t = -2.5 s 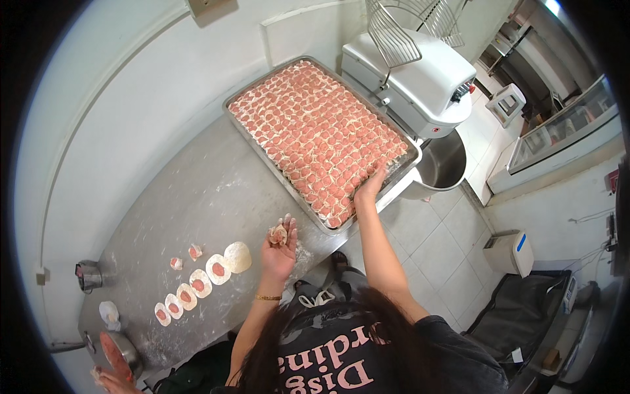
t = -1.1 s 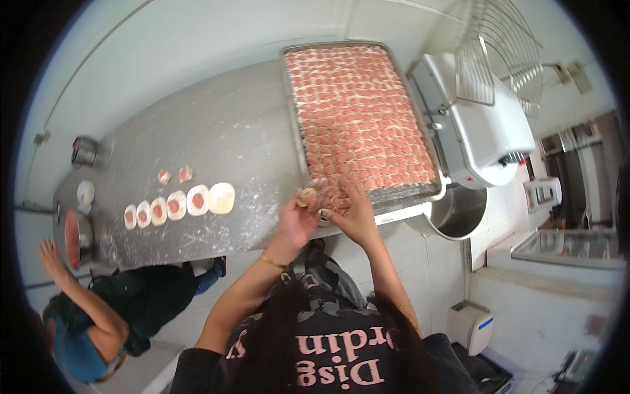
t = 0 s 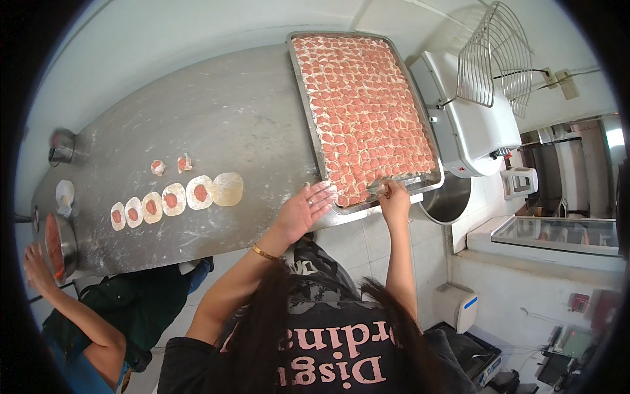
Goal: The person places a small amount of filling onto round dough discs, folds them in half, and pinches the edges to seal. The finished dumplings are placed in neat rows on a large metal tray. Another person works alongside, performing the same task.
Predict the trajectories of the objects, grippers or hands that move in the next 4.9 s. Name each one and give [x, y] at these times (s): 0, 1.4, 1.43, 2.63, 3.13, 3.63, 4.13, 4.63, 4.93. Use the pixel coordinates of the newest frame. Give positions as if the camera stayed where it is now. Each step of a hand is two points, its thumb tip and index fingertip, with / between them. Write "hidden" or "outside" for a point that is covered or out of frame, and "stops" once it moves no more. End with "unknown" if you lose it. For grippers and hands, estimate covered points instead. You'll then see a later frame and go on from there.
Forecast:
open-topped meat dumpling: [184, 164] [184, 164] [184, 164] [184, 164] [184, 164] [214, 155] [361, 192] [391, 185] [381, 182]
left hand: [307, 183]/[327, 185] [279, 190]/[300, 192] [278, 190]/[299, 191] [272, 182]/[293, 182] [182, 166]/[172, 151] [218, 162]/[213, 152] [359, 197]/[362, 182] [368, 194]/[368, 193] [367, 191]/[366, 190]
right hand: [383, 194]/[383, 182] [371, 191]/[378, 185] [371, 191]/[377, 186] [372, 182]/[375, 184] [392, 187]/[400, 179] [323, 198]/[331, 172] [358, 204]/[366, 186] [388, 189]/[388, 178] [383, 188]/[381, 176]

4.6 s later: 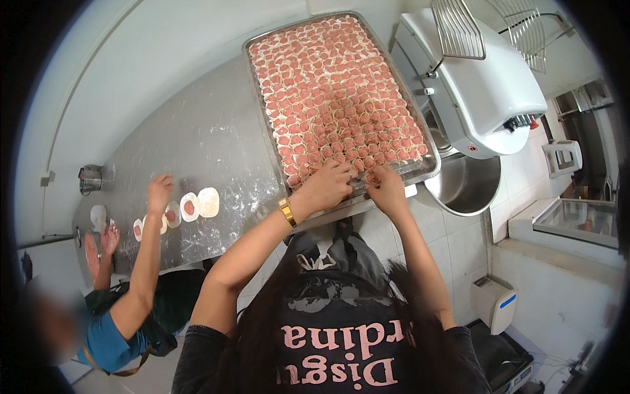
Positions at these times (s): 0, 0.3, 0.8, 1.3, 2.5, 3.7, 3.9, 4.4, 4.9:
open-topped meat dumpling: [371, 179] [359, 177] [351, 185] [356, 186] [354, 195] hidden hidden hidden hidden
left hand: [343, 193]/[344, 192] [340, 190]/[341, 189] [335, 183]/[347, 174] [297, 180]/[299, 167] [257, 198]/[256, 187] [253, 203]/[252, 192] [250, 207]/[248, 197] [256, 213]/[255, 204] [186, 190]/[173, 181]
right hand: [369, 184]/[369, 171] [364, 183]/[360, 170] [356, 190]/[353, 182] [355, 192]/[357, 182] [359, 190]/[363, 195] [352, 192]/[352, 193] [356, 190]/[354, 189] [355, 191]/[349, 188] [389, 190]/[384, 177]

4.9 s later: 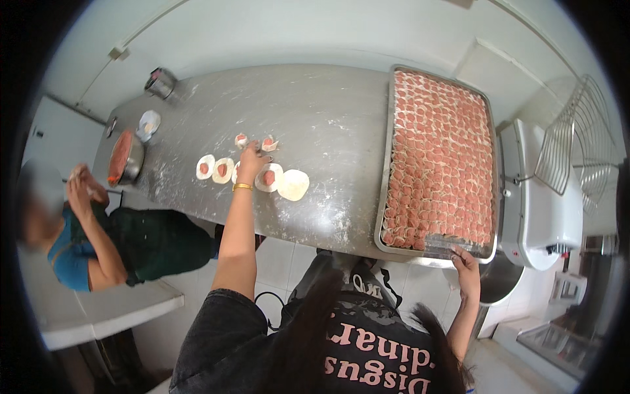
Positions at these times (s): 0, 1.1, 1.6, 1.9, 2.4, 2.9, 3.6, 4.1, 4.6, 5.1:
open-topped meat dumpling: [241, 140] [241, 140] [241, 140] [241, 140] [241, 140] [241, 140] [241, 140] [241, 140] [241, 140] [277, 139]
open-topped meat dumpling: [269, 144] [399, 218] [410, 226] [439, 236] [445, 241] [433, 238] [433, 238] hidden hidden hidden
left hand: [265, 157]/[256, 141] [395, 203]/[404, 209] [409, 216]/[419, 223] [429, 225]/[437, 230] [424, 220]/[433, 227] [371, 190]/[384, 198] [366, 186]/[381, 199] [343, 174]/[354, 179] [238, 154]/[234, 134] [283, 144]/[279, 132]
right hand: [452, 258]/[451, 245] [399, 228]/[412, 213] [414, 232]/[423, 218] [435, 244]/[444, 226] [442, 247]/[450, 237] [433, 244]/[439, 232] [434, 241]/[440, 232] [434, 241]/[445, 227] [444, 250]/[461, 240] [432, 242]/[445, 229]

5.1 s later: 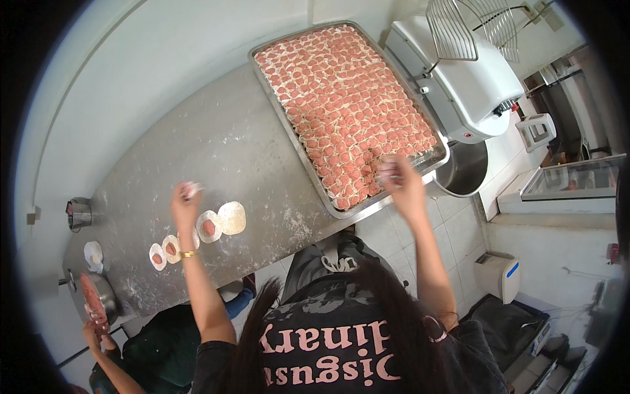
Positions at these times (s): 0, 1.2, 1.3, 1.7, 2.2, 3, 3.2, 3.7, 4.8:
open-topped meat dumpling: [192, 190] [410, 166] [412, 166] [412, 164] [409, 168] [389, 176] [386, 175] [386, 178] [390, 174]
left hand: [200, 191]/[190, 183] [389, 168]/[397, 157] [394, 169]/[400, 157] [395, 162]/[394, 158] [381, 178]/[388, 168] [379, 170]/[382, 164] [375, 172]/[380, 164] [377, 171]/[385, 153] [378, 164]/[386, 142]
right hand: [383, 180]/[387, 161] [399, 180]/[401, 156] [400, 178]/[401, 155] [402, 171]/[407, 153] [408, 175]/[404, 160] [394, 181]/[388, 170] [392, 179]/[385, 167] [387, 181]/[387, 166] [392, 182]/[384, 165]

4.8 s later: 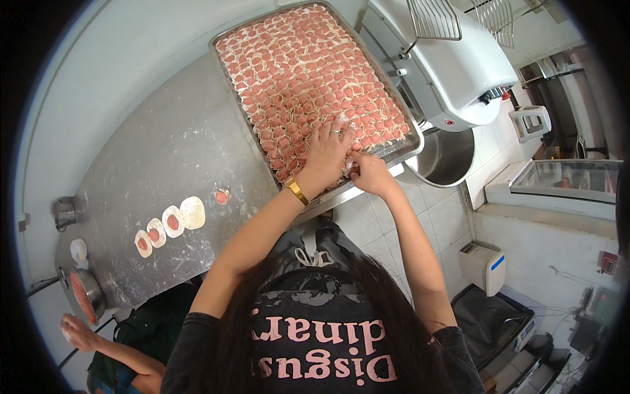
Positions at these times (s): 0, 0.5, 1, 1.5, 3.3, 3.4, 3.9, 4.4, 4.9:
open-topped meat dumpling: [222, 197] [222, 197] hidden hidden [366, 165] [365, 165] [371, 158] [377, 158] [361, 157]
left hand: [341, 154]/[350, 130] [302, 167]/[299, 132] [248, 189]/[234, 159] [231, 198]/[221, 179] [239, 193]/[235, 176] [238, 193]/[233, 176] [309, 172]/[318, 161] [340, 166]/[345, 158] [332, 168]/[336, 165]
right hand: [357, 174]/[349, 154] [354, 167]/[353, 160] [349, 163]/[352, 154] [348, 167]/[346, 167] [364, 168]/[369, 152] [362, 167]/[367, 151] [369, 161]/[373, 148] [371, 160]/[375, 150] [360, 164]/[357, 151]

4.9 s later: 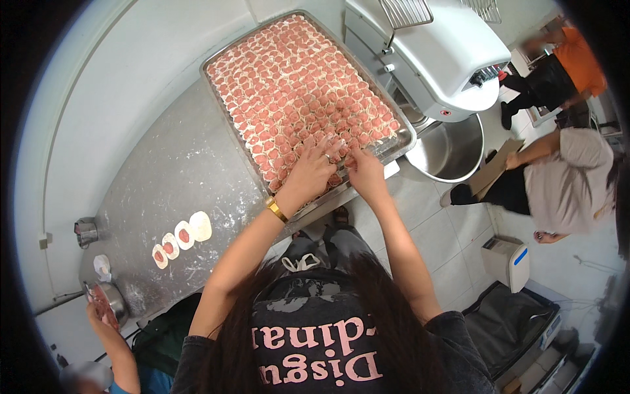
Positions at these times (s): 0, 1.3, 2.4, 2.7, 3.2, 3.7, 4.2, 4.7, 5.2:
round dough disc with filling: [159, 256] [159, 256] [159, 256] [159, 256] [159, 263] [220, 228] [251, 225] [238, 227] [244, 230]
left hand: [325, 174]/[329, 170] [241, 201]/[247, 190] [203, 263]/[197, 260] [180, 273]/[176, 275] [162, 265]/[163, 262] [219, 235]/[220, 221] [252, 232]/[250, 221] [248, 231]/[245, 229] [252, 237]/[248, 229]
right hand: [354, 167]/[350, 155] [352, 165]/[356, 147] [372, 146]/[372, 128] [358, 149]/[361, 135] [346, 160]/[345, 149] [238, 214]/[237, 215] [268, 218]/[264, 213] [257, 223]/[257, 216] [266, 225]/[261, 213]

